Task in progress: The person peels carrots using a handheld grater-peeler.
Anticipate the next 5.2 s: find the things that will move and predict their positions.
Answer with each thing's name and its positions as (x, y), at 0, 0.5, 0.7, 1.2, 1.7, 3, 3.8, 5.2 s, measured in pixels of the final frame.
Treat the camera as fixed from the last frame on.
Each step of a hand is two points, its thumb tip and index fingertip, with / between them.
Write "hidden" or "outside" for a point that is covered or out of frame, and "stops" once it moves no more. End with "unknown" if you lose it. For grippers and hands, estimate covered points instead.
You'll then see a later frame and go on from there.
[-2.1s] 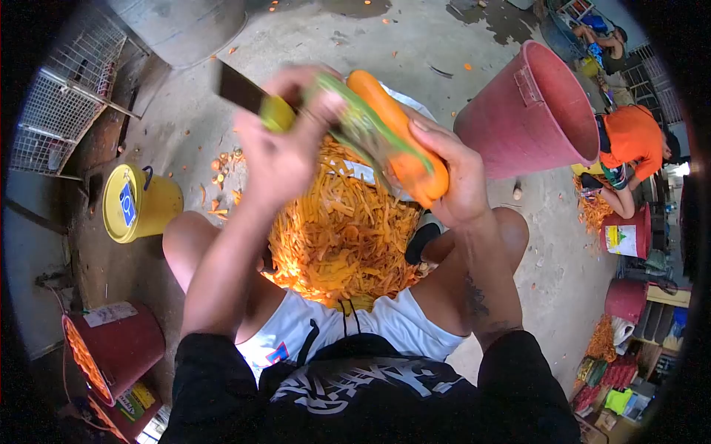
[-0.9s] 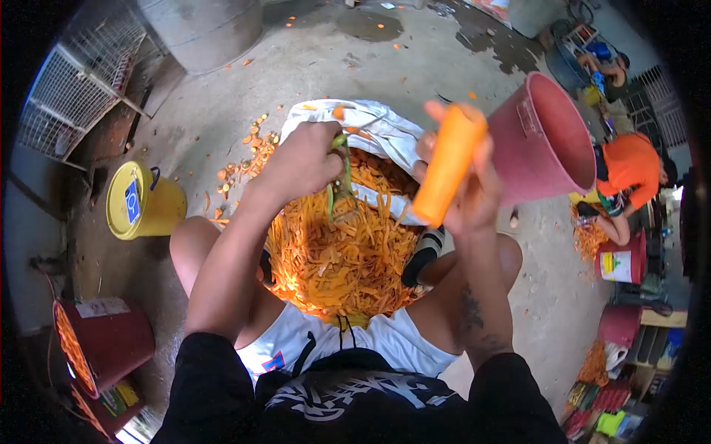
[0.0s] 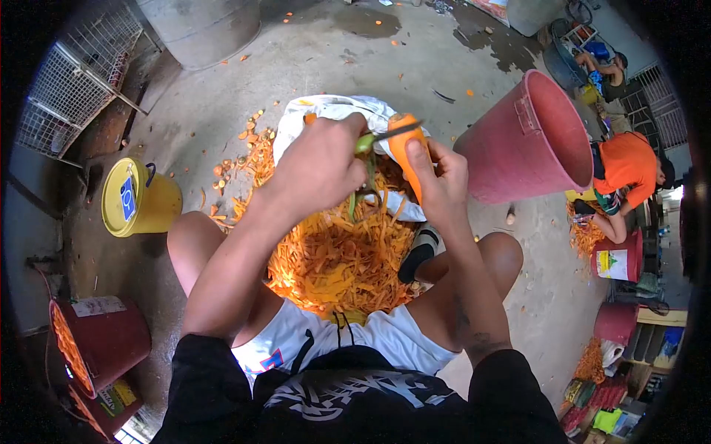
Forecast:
green grater-peeler: (361, 191) (280, 138) (263, 95) (229, 102) (229, 108) (298, 72) (342, 92) (311, 79)
green-handled knife: (375, 138) (272, 93) (227, 67) (212, 71) (212, 72) (247, 61) (282, 68) (245, 76)
carrot: (413, 153) (558, 120) (538, 126) hidden hidden hidden hidden hidden
large carrot: hidden hidden hidden hidden hidden (397, 133) (419, 151) (421, 151)
left hand: (350, 150)/(353, 143) (261, 119)/(266, 112) (243, 72)/(241, 69) (219, 90)/(211, 88) (218, 94)/(209, 87) (292, 60)/(289, 64) (337, 78)/(329, 74) (296, 62)/(289, 69)
right hand: (410, 144)/(404, 154) (572, 119)/(548, 100) (495, 67)/(468, 61) (307, 137)/(312, 132) (308, 156)/(323, 157) (418, 114)/(384, 126) (433, 126)/(397, 129) (442, 135)/(407, 137)

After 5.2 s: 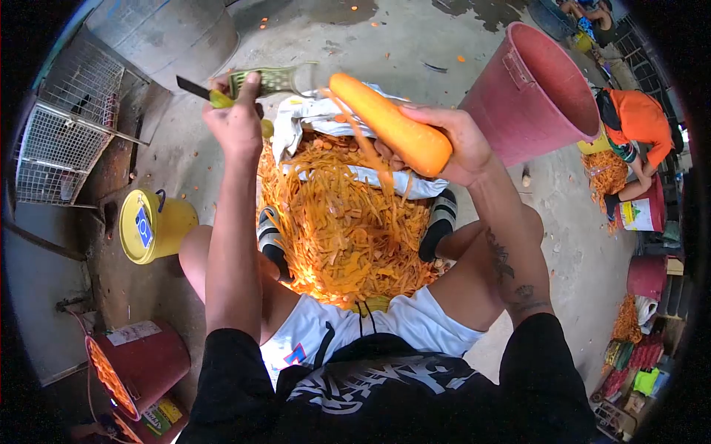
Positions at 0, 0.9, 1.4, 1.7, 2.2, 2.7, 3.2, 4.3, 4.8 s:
green grater-peeler: (272, 81) (273, 82) (269, 83) (318, 103) (275, 83) (272, 83) (312, 102) (278, 88) (260, 83)
green-handled knife: (210, 95) (208, 97) (208, 98) (239, 105) (207, 98) (213, 96) (243, 106) (208, 98) (193, 102)
large carrot: (391, 124) (389, 126) (388, 125) (389, 128) (389, 128) (387, 129) (394, 119) (379, 130) (377, 134)
left hand: (253, 69)/(250, 78) (252, 73)/(247, 80) (250, 77)/(247, 85) (301, 88)/(292, 86) (251, 78)/(250, 84) (257, 77)/(256, 82) (295, 87)/(289, 92) (259, 81)/(251, 82) (237, 76)/(232, 83)
right hand: (408, 104)/(374, 114) (405, 100)/(370, 111) (400, 104)/(366, 111) (400, 104)/(363, 109) (403, 104)/(372, 114) (405, 110)/(368, 124) (408, 103)/(368, 107) (394, 110)/(364, 115) (392, 120)/(361, 126)

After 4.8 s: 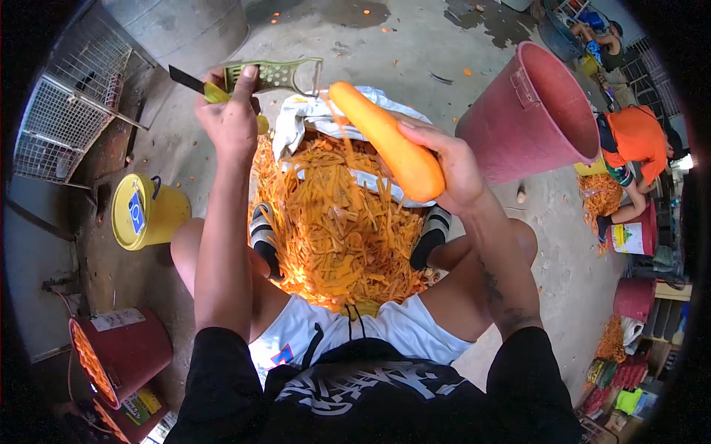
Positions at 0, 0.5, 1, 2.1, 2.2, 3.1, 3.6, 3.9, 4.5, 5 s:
green grater-peeler: (274, 77) (304, 92) (360, 127) (339, 164) (319, 184) (339, 188) (341, 193) (335, 189) (240, 133) (234, 109)
green-handled knife: (204, 88) (238, 92) (284, 110) (321, 125) (324, 126) (348, 133) (356, 137) (315, 117) (239, 86) (227, 91)
large carrot: (389, 140) (395, 128) (402, 124) (383, 141) (378, 151) (398, 167) (390, 144) (411, 146) (532, 82) hidden
white sack of carrots: (347, 144) (347, 144) (347, 144) (347, 144) (347, 144) (347, 144) (347, 144) (347, 144) (347, 144) (343, 125)
left hand: (252, 67)/(246, 73) (291, 79)/(286, 82) (352, 102)/(334, 98) (329, 135)/(326, 125) (315, 157)/(311, 148) (335, 150)/(332, 137) (342, 151)/(334, 144) (346, 144)/(335, 141) (235, 105)/(231, 101) (230, 96)/(227, 91)
right hand: (405, 128)/(373, 130) (411, 118)/(379, 120) (417, 112)/(382, 116) (402, 134)/(382, 130) (396, 144)/(373, 137) (376, 170)/(374, 159) (380, 166)/(392, 152) (394, 160)/(402, 149) (470, 58)/(452, 60) (371, 141)/(385, 99)

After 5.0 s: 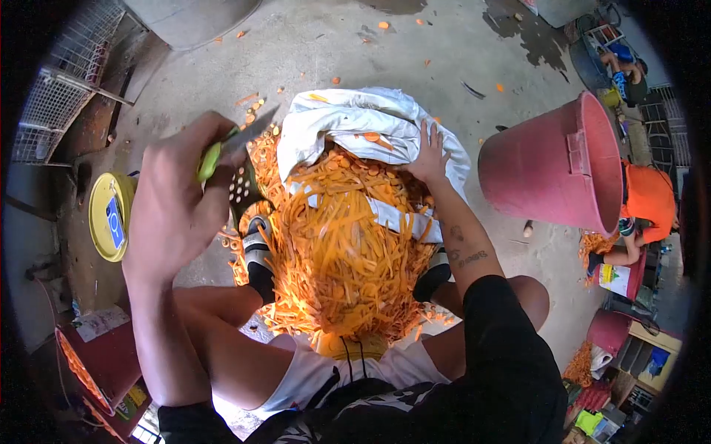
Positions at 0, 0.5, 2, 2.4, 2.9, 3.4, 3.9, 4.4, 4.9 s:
green grater-peeler: (242, 186) (282, 145) (239, 200) (323, 190) (479, 255) (482, 221) (445, 167) (494, 274) (448, 165)
green-handled knife: (227, 145) (269, 107) (214, 135) (257, 145) (453, 178) (431, 142) (353, 104) (465, 199) (348, 106)
small carrot: hidden hidden (403, 227) (484, 205) (483, 278) (492, 276) (499, 283) stops
white sack of carrots: (375, 153) (377, 152) (375, 176) stops
left hand: (233, 159)/(226, 144) (274, 116)/(271, 106) (234, 165)/(225, 142) (310, 166)/(296, 149) (487, 227)/(468, 213) (486, 198)/(474, 187) (434, 145)/(422, 146) (509, 244)/(493, 237) (437, 143)/(423, 138)
right hand: (399, 168)/(425, 121) (436, 121)/(438, 119) (401, 235)/(414, 225) (495, 224)/(475, 196) (507, 254)/(484, 241) (517, 260)/(486, 250) (523, 269)/(486, 260) (525, 266)/(494, 254) (525, 273)/(487, 271)

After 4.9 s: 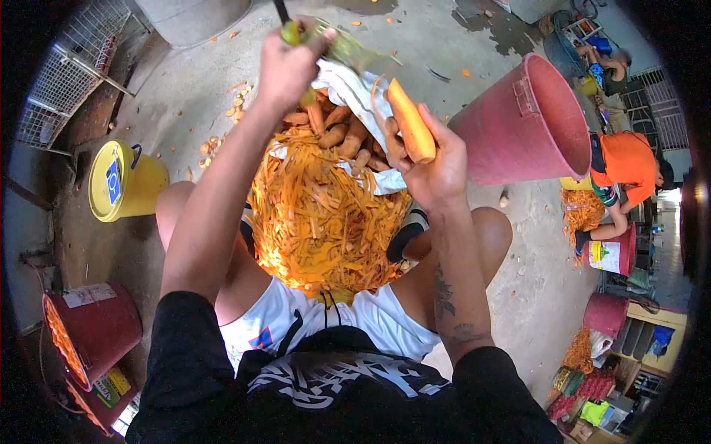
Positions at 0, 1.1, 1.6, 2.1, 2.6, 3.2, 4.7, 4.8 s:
green grater-peeler: (350, 50) (368, 63) (375, 73) (374, 73) (363, 161) (370, 173) (301, 151) (332, 164)
green-handled knife: (287, 22) (305, 33) (304, 31) (303, 35) (390, 112) (406, 124) (325, 88) (357, 94)
small carrot: (411, 121) (416, 126) (419, 134) (424, 127) (421, 123) (427, 126) hidden hidden
left hand: (337, 36)/(332, 38) (356, 47)/(349, 51) (362, 49)/(354, 53) (359, 51)/(353, 50) (357, 126)/(355, 108) (370, 129)/(370, 112) (288, 111)/(294, 93) (322, 123)/(330, 100)
right hand: (425, 106)/(391, 108) (429, 110)/(401, 106) (434, 110)/(401, 104) (439, 103)/(410, 109) (432, 121)/(405, 124) (432, 121)/(413, 121) (417, 119)/(393, 120) (426, 127)/(396, 129)

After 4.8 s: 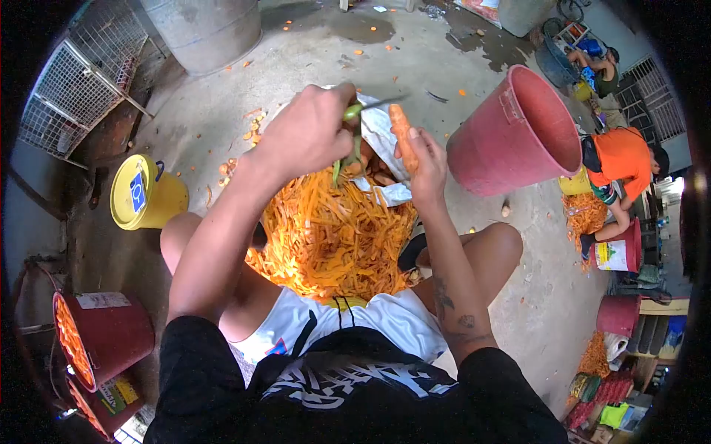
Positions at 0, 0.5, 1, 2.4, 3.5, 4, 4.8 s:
green grater-peeler: (348, 158) (315, 168) (388, 125) (388, 126) (391, 121) (366, 96) (343, 81)
green-handled knife: (363, 107) (361, 92) (360, 81) (348, 89) (347, 88) (320, 76) (289, 70)
carrot: (403, 138) (387, 118) (405, 157) (406, 151) (415, 141) (405, 140) (399, 135)
left hand: (340, 127)/(344, 112) (318, 134)/(319, 127) (385, 105)/(379, 105) (372, 90)/(367, 92) (385, 98)/(379, 99) (356, 81)/(355, 82) (330, 68)/(329, 72)
right hand: (415, 129)/(395, 134) (398, 106)/(377, 116) (408, 130)/(390, 128) (410, 122)/(389, 119) (423, 121)/(402, 121) (417, 125)/(394, 126) (414, 121)/(388, 123)

